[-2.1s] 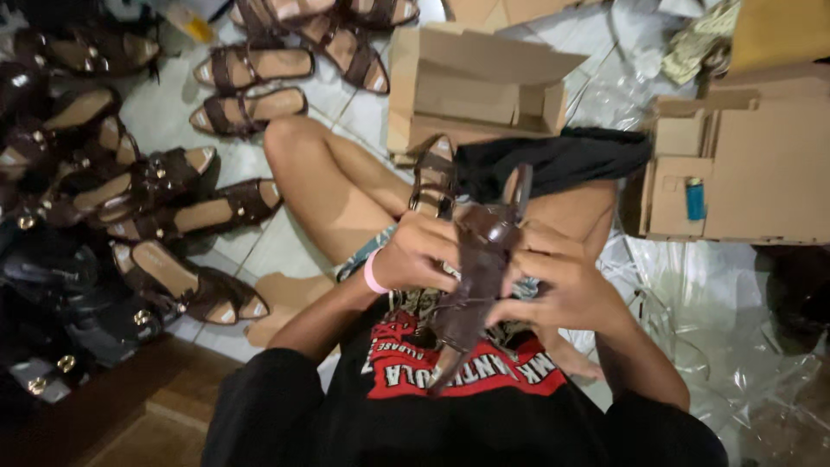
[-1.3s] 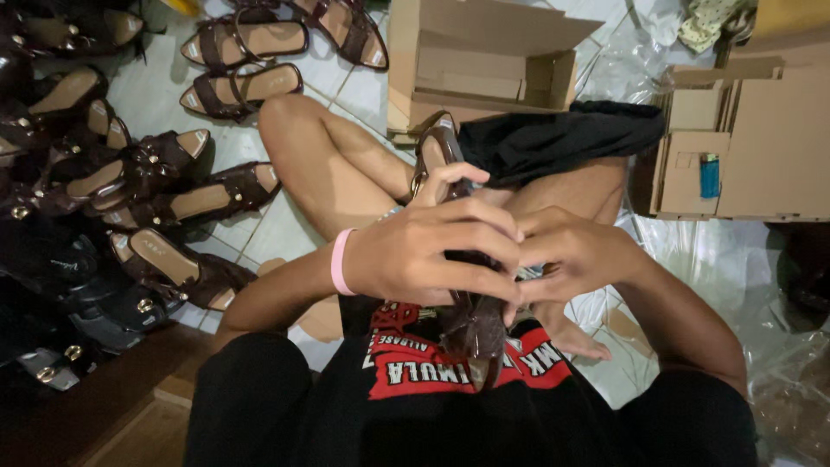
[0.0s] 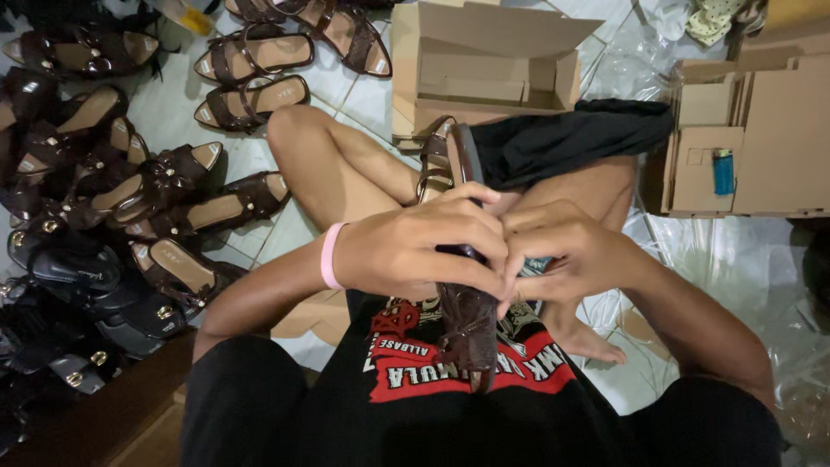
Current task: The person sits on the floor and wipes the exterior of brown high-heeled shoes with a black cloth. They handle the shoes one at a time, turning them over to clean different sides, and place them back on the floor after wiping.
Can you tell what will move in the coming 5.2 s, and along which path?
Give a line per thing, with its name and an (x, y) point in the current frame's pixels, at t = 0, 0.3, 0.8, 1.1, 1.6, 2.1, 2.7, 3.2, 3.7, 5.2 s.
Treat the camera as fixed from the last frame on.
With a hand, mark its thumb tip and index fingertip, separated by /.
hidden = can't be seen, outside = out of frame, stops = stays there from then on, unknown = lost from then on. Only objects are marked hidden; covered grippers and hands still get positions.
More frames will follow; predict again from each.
brown strappy sandal: (467, 266) (473, 260) (481, 263) (482, 257) (473, 254) (473, 253) (458, 253) (460, 252) (462, 258) (473, 263)
left hand: (466, 287)/(497, 295) (479, 306)/(483, 301) (496, 310)/(483, 304) (479, 304)/(488, 301) (464, 304)/(470, 296) (479, 305)/(461, 309) (454, 280)/(460, 281) (465, 288)/(475, 280) (471, 296)/(478, 290) (464, 290)/(474, 276)
right hand: (507, 299)/(514, 289) (519, 302)/(536, 292) (539, 311)/(550, 295) (528, 297)/(540, 285) (518, 280)/(525, 276) (514, 286)/(521, 272) (487, 269)/(489, 254) (487, 292)/(469, 196) (489, 311)/(484, 222) (491, 308)/(500, 220)

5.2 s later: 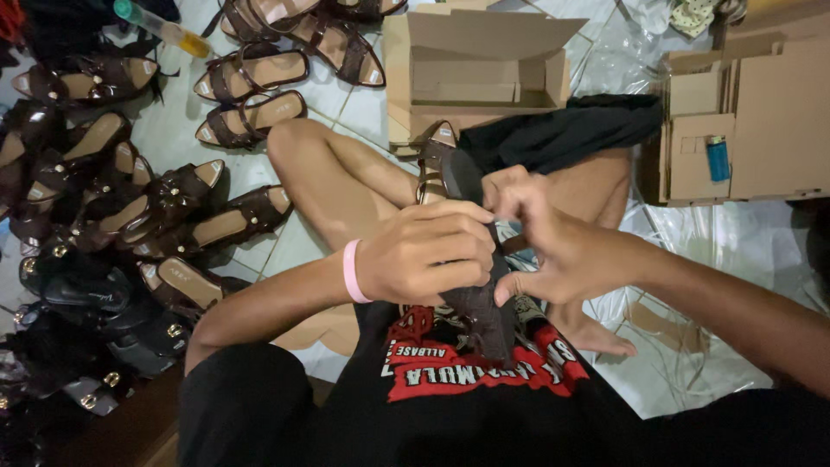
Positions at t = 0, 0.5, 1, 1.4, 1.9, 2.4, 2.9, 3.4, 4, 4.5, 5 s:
brown strappy sandal: (476, 259) (483, 257) (480, 260) (483, 261) (468, 269) (457, 278) (450, 289) (464, 269) (494, 187) (489, 173) (489, 169)
left hand: (469, 286)/(477, 271) (471, 285)/(494, 271) (476, 282)/(491, 267) (471, 283)/(496, 263) (486, 289)/(495, 292) (474, 296)/(486, 292) (460, 331)/(475, 319) (477, 301)/(494, 302) (465, 252)/(413, 134) (518, 263)/(458, 136) (511, 268)/(466, 155)
right hand: (497, 303)/(500, 216) (514, 306)/(514, 233) (507, 308)/(518, 240) (507, 299)/(521, 238) (516, 328)/(503, 274) (505, 334)/(486, 278) (499, 349)/(498, 295) (538, 334)/(485, 244) (528, 291)/(545, 186) (514, 293)/(539, 187) (515, 295)/(539, 185)

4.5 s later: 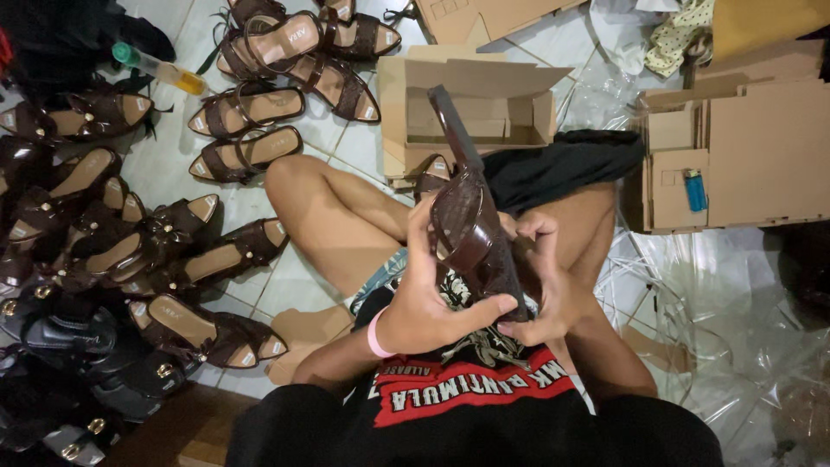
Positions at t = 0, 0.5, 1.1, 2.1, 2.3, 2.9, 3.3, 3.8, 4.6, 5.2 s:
brown strappy sandal: (476, 218) (477, 215) (469, 200) (457, 205) (446, 219) (459, 279) (467, 283) (460, 290) (454, 302) (457, 301)
left hand: (505, 303)/(448, 189) (499, 306)/(456, 209) (498, 287)/(465, 190) (450, 240)/(456, 184) (456, 217)/(453, 192) (462, 297)/(474, 281) (477, 304)/(488, 294) (470, 335)/(494, 326) (482, 343)/(474, 326) (468, 337)/(475, 319)
right hand: (502, 326)/(522, 228) (503, 328)/(522, 227) (486, 316)/(517, 221) (472, 315)/(486, 210) (471, 322)/(480, 219) (500, 331)/(493, 271) (517, 336)/(479, 263) (502, 333)/(450, 234) (498, 342)/(449, 253) (501, 354)/(455, 265)

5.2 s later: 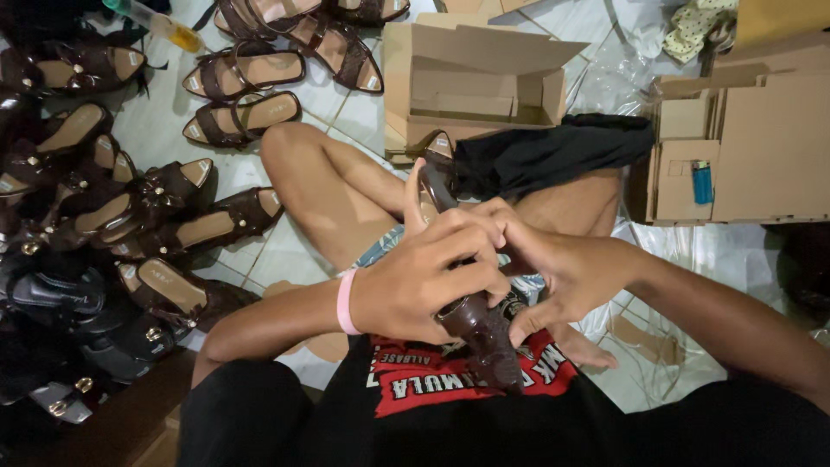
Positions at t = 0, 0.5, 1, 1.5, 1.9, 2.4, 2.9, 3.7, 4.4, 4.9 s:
brown strappy sandal: (469, 283) (465, 291) (465, 288) (464, 293) (470, 290) (469, 292) (470, 290) (471, 285) (483, 259) (511, 189)
left hand: (479, 322)/(489, 304) (495, 346)/(482, 312) (466, 334)/(479, 289) (480, 346)/(480, 308) (470, 336)/(487, 289) (479, 347)/(499, 299) (472, 334)/(484, 277) (491, 309)/(483, 265) (502, 297)/(499, 243) (525, 279)/(502, 135)
right hand: (513, 343)/(470, 243) (513, 342)/(475, 260) (506, 360)/(462, 231) (514, 361)/(478, 257) (509, 348)/(472, 237) (528, 356)/(495, 243) (527, 361)/(492, 241) (524, 368)/(488, 239) (526, 375)/(504, 217) (514, 319)/(574, 183)

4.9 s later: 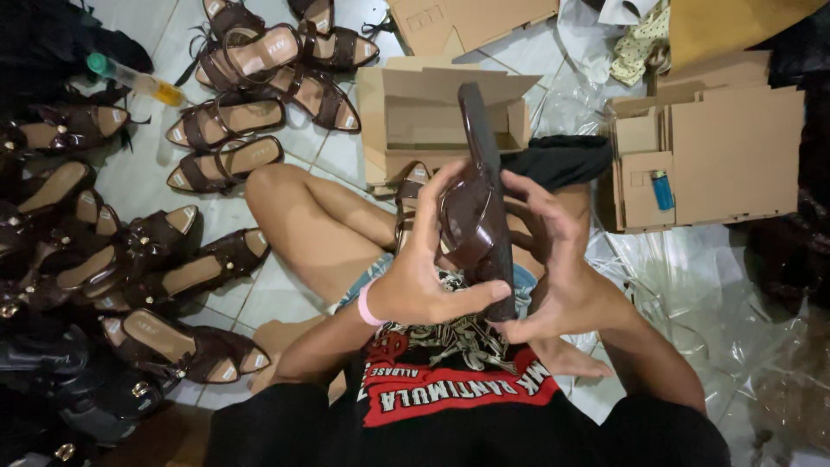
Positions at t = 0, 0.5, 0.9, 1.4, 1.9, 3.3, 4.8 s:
brown strappy sandal: (479, 214) (480, 222) (482, 231) (482, 236) (467, 230) stops
left hand: (500, 294)/(465, 167) (507, 305)/(462, 179) (512, 315)/(456, 198) (506, 316)/(461, 203) (489, 293)/(454, 190) (499, 288)/(460, 185) (502, 282)/(459, 191)
right hand: (496, 334)/(531, 204) (506, 341)/(549, 199) (509, 353)/(551, 208) (507, 350)/(547, 219) (488, 342)/(530, 236) (491, 336)/(544, 219) (512, 278)/(509, 240)

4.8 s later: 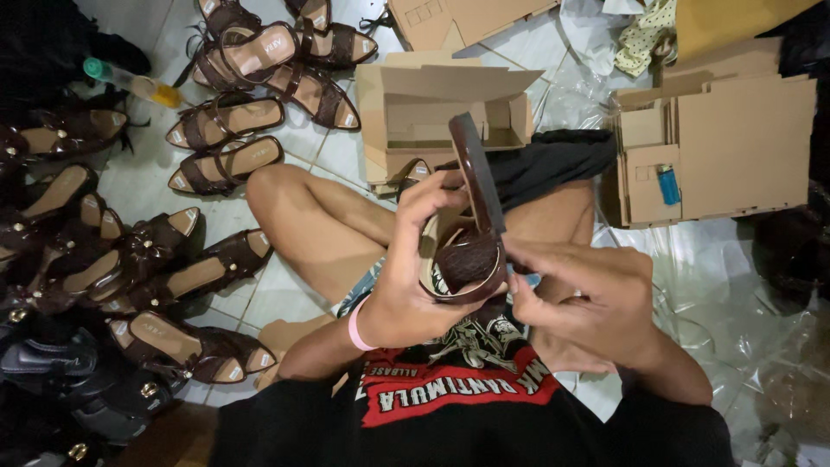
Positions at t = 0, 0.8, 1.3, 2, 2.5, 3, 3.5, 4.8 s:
brown strappy sandal: (471, 233) (477, 232) (480, 237) (483, 240) (485, 241) (469, 206) (486, 197) (446, 194)
blue lighter: (668, 184) (668, 184) (668, 184) (668, 184) (668, 184) (677, 177) (670, 176) (507, 236)
left hand: (504, 284)/(459, 194) (503, 287)/(462, 192) (509, 291)/(464, 201) (510, 286)/(467, 204) (511, 295)/(475, 202) (492, 246)/(447, 156) (510, 247)/(465, 149) (484, 232)/(419, 135)
right hand: (514, 280)/(511, 242) (523, 275)/(515, 245) (520, 286)/(516, 251) (522, 282)/(518, 253) (520, 285)/(524, 259) (662, 159)/(686, 144) (656, 162)/(681, 158) (506, 222)/(496, 222)

